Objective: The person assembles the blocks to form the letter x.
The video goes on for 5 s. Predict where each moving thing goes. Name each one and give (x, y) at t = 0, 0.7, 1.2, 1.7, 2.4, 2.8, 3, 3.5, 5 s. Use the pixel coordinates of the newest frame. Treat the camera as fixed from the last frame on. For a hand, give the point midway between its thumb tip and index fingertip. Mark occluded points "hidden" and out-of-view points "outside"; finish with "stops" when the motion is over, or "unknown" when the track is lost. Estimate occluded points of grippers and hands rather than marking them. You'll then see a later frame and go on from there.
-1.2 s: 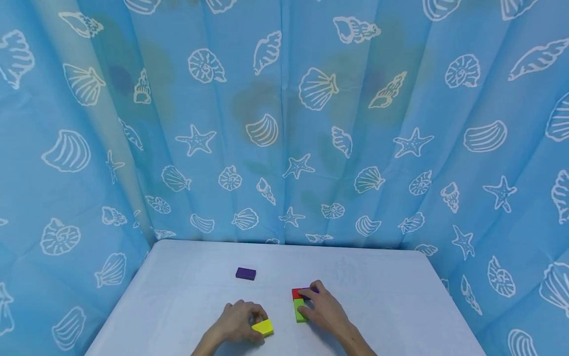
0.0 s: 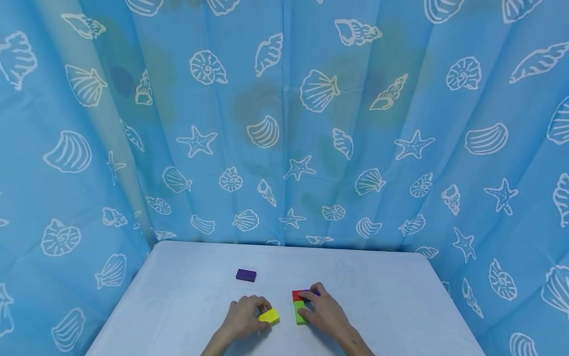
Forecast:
yellow rectangular block: (269, 316) (270, 310) (272, 307) (276, 304) (281, 301) stops
left hand: (276, 312) (278, 305) (279, 302) (283, 299) (289, 296) (290, 295) stops

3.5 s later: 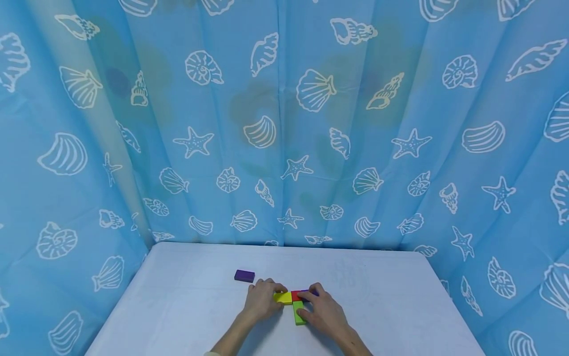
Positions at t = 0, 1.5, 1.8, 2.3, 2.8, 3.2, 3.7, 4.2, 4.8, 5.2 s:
left hand: (290, 293) (290, 293) (290, 291) (285, 283) (279, 280) (275, 278) (271, 276) (264, 274) (258, 270) (255, 271)

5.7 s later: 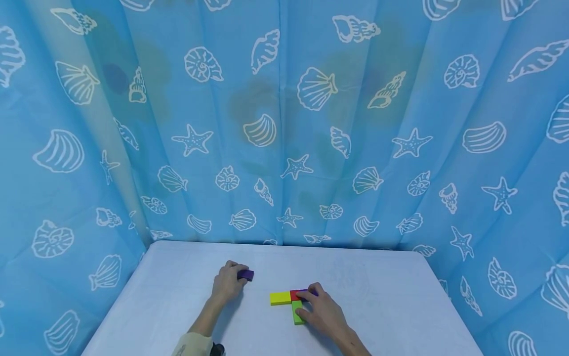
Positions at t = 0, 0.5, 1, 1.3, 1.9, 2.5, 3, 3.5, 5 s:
purple rectangular block: (245, 275) (246, 275) (247, 276) (249, 275) (254, 277) (265, 277) (273, 278) (281, 280) (280, 285)
left hand: (253, 269) (253, 270) (254, 270) (255, 271) (261, 272) (270, 271) (277, 272) (285, 274) (285, 282)

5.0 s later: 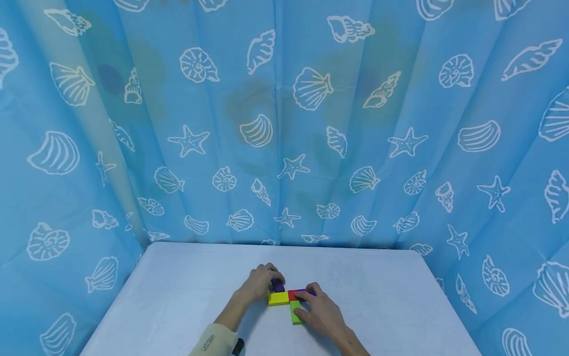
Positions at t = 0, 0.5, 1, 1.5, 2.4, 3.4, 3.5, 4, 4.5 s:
purple rectangular block: (277, 285) (281, 285) (287, 284) stops
left hand: (283, 281) (287, 281) (294, 279) (296, 280) stops

